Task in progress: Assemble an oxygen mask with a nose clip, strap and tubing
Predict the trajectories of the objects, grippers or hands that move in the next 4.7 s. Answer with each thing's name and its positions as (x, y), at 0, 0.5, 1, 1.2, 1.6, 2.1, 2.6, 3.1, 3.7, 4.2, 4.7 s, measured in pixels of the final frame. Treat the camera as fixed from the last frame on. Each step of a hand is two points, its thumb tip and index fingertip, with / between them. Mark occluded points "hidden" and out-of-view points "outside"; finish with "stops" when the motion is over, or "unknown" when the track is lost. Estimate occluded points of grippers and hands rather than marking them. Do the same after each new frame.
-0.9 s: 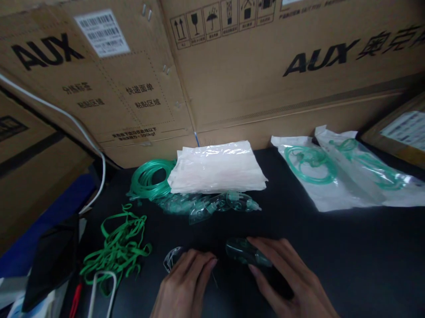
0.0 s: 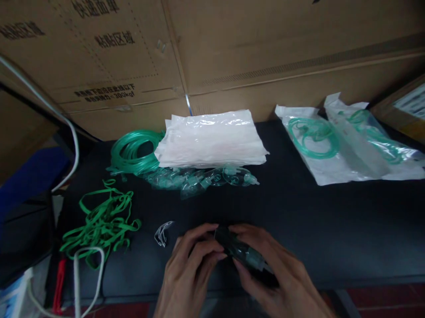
clear green oxygen mask: (242, 250) (246, 255) (251, 263) (251, 268) (250, 277) (251, 274) (252, 269) (247, 270) (244, 275) (255, 295) (242, 296)
metal nose clip: (216, 233) (217, 237) (219, 244) (219, 251) (228, 263) (229, 252) (240, 255) (232, 251) (229, 253) (247, 277) (237, 274)
left hand: (212, 250)/(221, 248) (218, 251)/(218, 243) (220, 255)/(217, 242) (221, 258)/(228, 244) (220, 261)/(226, 253) (229, 262)/(231, 269) (239, 265)/(238, 271) (235, 259)/(235, 272) (230, 261)/(232, 270) (233, 291)/(234, 293) (225, 278)/(228, 273)
right hand: (243, 258)/(232, 239) (247, 266)/(234, 245) (252, 272)/(237, 253) (252, 280)/(236, 258) (249, 292)/(235, 271) (249, 287)/(235, 264) (243, 269)/(235, 259) (241, 270)/(230, 266) (236, 281)/(229, 254) (249, 292)/(236, 258) (251, 286)/(242, 284)

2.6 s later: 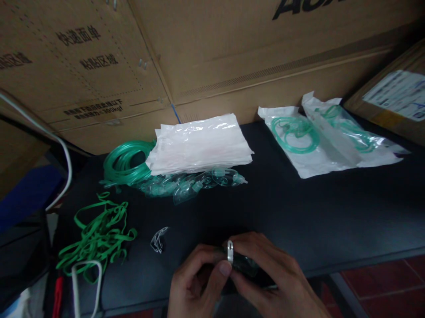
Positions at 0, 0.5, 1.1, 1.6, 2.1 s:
clear green oxygen mask: (242, 263) (237, 265) (234, 269) (243, 287) (231, 289)
metal nose clip: (230, 252) (224, 249) (220, 251) (236, 271) (226, 269)
left hand: (228, 261)/(230, 267) (225, 256)/(228, 269) (219, 258)/(225, 268) (223, 286)/(227, 288) (214, 274)/(221, 270)
right hand: (234, 265)/(224, 255) (233, 266)/(220, 263) (227, 277)/(218, 251) (235, 283)/(225, 255) (236, 277)/(231, 278)

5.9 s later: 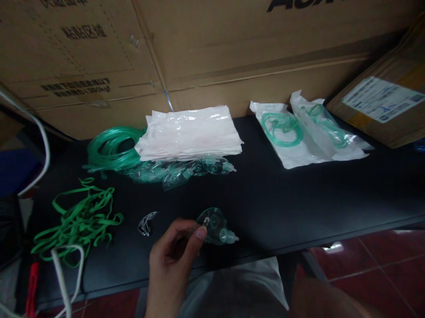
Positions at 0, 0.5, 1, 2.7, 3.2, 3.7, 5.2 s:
clear green oxygen mask: (214, 226) (213, 226) (205, 217) (214, 245) (206, 251) (203, 250) (197, 251)
metal nose clip: (206, 222) (205, 221) (196, 220) (210, 237) (206, 242) (203, 248) hidden
left hand: (206, 226)/(200, 236) (206, 227)/(200, 237) (193, 223)/(191, 235) unknown

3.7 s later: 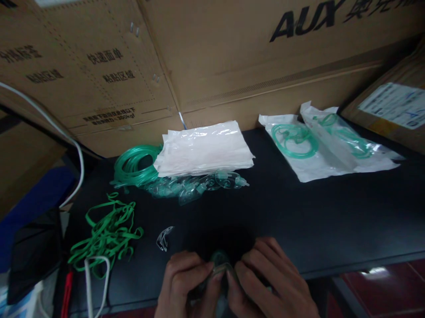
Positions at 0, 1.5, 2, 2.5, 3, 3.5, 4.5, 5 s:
clear green oxygen mask: (221, 269) (215, 270) (224, 256) (231, 246) (232, 246) (278, 236) (265, 235) (257, 237)
metal nose clip: (221, 267) hidden hidden hidden hidden hidden (260, 214) (251, 217)
green elastic strap: hidden hidden hidden (91, 235) (115, 253) (234, 246) (233, 226) (230, 226)
left hand: (210, 259)/(212, 268) (214, 258)/(215, 254) (107, 246)/(106, 230) (99, 245)/(100, 236) (92, 264)/(102, 240) (196, 254)/(194, 236) (245, 246)/(248, 244) (239, 239)/(245, 238)

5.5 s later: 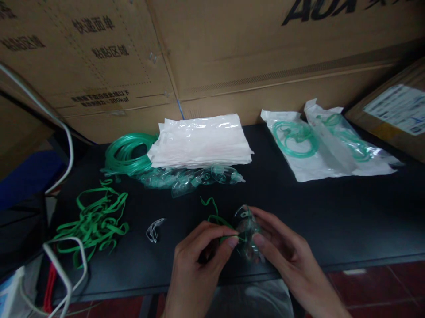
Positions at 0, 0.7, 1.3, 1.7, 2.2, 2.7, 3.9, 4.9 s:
clear green oxygen mask: (248, 234) (243, 235) (241, 239) (236, 235) (237, 239) (240, 239) (237, 245) (248, 254)
metal nose clip: (244, 213) (240, 215) (236, 220) (231, 219) (230, 219) (233, 221) hidden hidden
green elastic strap: (220, 222) (216, 222) (213, 222) (212, 221) (212, 222) (215, 227) (209, 235) (217, 258)
left hand: (232, 238)/(239, 236) (235, 246)/(243, 238) (239, 256)/(249, 241) (239, 256)/(247, 232) (233, 252)/(245, 238) (233, 251)/(246, 236) (231, 255)/(240, 238) (192, 236)/(186, 237)
right hand: (251, 234)/(243, 209) (247, 237)/(239, 209) (255, 239)/(247, 217) (249, 251)/(243, 249) (254, 245)/(239, 243) (271, 244)/(259, 245) (239, 256)/(229, 223) (258, 240)/(243, 233)

